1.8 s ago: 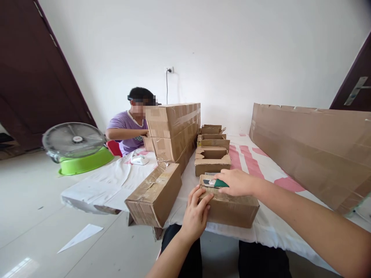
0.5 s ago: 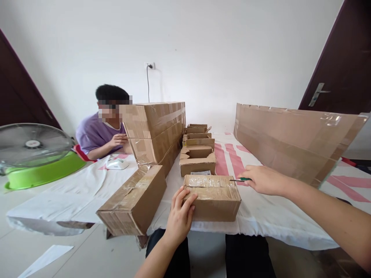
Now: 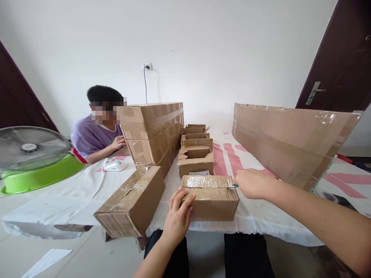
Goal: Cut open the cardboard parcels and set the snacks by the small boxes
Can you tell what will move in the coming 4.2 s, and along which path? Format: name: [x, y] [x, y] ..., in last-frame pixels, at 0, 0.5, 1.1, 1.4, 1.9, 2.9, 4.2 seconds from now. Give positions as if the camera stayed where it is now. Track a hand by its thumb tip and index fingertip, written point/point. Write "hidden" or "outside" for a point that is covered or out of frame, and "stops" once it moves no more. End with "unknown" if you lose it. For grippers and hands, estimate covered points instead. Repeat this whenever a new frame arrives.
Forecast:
green utility knife: [236, 186] [245, 197] [255, 209] [258, 210] [262, 212] stops
left hand: [188, 205]/[194, 196] [187, 206]/[194, 196] [188, 200]/[183, 185] [185, 202]/[181, 188] [187, 203]/[183, 188] [185, 204]/[188, 200] [185, 205]/[188, 200]

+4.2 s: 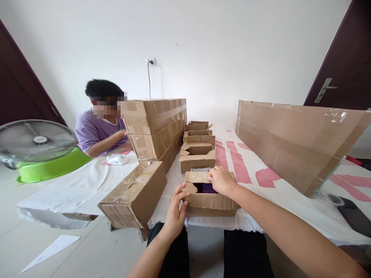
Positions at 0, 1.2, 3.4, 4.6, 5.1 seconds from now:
small taped cardboard parcel: [211, 196] [212, 192] [211, 192] [212, 192] [206, 188]
purple tissue pack: [209, 188] [209, 188] hidden [233, 153] [244, 237]
left hand: [185, 201]/[189, 196] [198, 183]/[201, 182] unknown
right hand: [211, 178]/[210, 181] [222, 175]/[218, 166] [236, 187]/[227, 170] [234, 159]/[230, 152] [264, 252]/[242, 217]

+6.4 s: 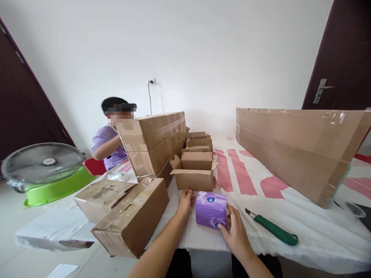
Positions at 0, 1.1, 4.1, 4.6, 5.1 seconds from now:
green utility knife: [273, 228] [273, 228] [273, 228] [263, 207] [190, 204]
small taped cardboard parcel: [195, 174] [193, 169] [188, 162] stops
long taped cardboard parcel: [132, 216] [132, 216] [132, 216] [205, 223] [206, 226]
purple tissue pack: [211, 210] [198, 184] [191, 175] stops
left hand: [193, 187]/[193, 187] [200, 196]/[207, 191] [128, 241]/[123, 229] [179, 237]/[183, 227] [178, 237]/[182, 228]
right hand: [222, 222]/[226, 204] [222, 226]/[220, 214] [240, 237]/[240, 222] [270, 211]/[268, 205] [199, 200]/[197, 199]

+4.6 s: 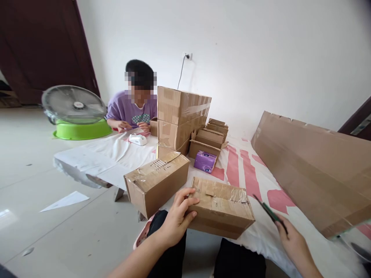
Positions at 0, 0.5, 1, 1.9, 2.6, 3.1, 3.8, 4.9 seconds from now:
green utility knife: [271, 214] [219, 187] [265, 200] [248, 195] [276, 232] [278, 232] [282, 230] [282, 230]
long taped cardboard parcel: [220, 208] [222, 209] [220, 210] [228, 211] [226, 211] [223, 214] [224, 209] [229, 212]
left hand: [193, 210]/[198, 203] [193, 209]/[198, 204] [194, 208]/[199, 202] [200, 207]/[204, 199] [205, 182]/[204, 186] [205, 180]/[205, 186] [206, 182]/[204, 185] [212, 209]/[217, 211]
right hand: [276, 220]/[273, 214] [224, 186]/[220, 185] [266, 199]/[263, 200] [250, 195]/[246, 194] [275, 224]/[273, 227] [212, 185]/[211, 178] [288, 230]/[291, 233] [298, 228]/[294, 224]

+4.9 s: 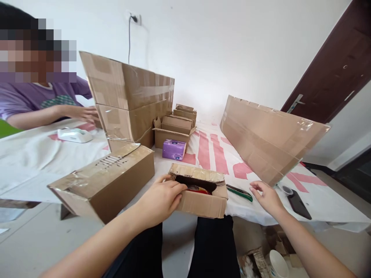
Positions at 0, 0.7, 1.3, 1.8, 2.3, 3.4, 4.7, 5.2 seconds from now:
long taped cardboard parcel: [198, 192] [195, 186] [196, 186] [197, 189] [196, 189] [196, 189] [180, 152] [178, 145]
red snack bag: [197, 189] [197, 189] [197, 189] [197, 189] [204, 189] [214, 135] [186, 170] [184, 161]
left hand: [179, 194]/[185, 194] [176, 174]/[176, 169] [174, 174]/[179, 159] [187, 179]/[187, 177] [193, 185]/[195, 187] [196, 138]/[190, 129] [183, 191]/[188, 176] [179, 165]/[182, 160]
right hand: [252, 189]/[250, 186] [217, 183]/[217, 175] [221, 172]/[223, 183] [231, 191]/[216, 174] [230, 192]/[217, 175] [213, 139]/[213, 138] [190, 177]/[193, 170] [192, 176]/[198, 169]

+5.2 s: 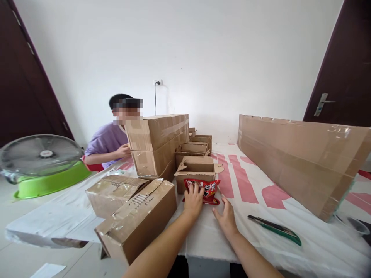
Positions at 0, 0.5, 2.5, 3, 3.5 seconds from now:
long taped cardboard parcel: [197, 173] [199, 166] stops
red snack bag: [203, 191] [204, 182] [204, 191] [201, 190] [199, 179]
left hand: [200, 195]/[202, 189] [207, 198]/[204, 184] [190, 189]/[192, 188] [192, 186]/[191, 184] [187, 184]/[181, 177]
right hand: [214, 207]/[220, 197] [216, 210]/[216, 204] unknown

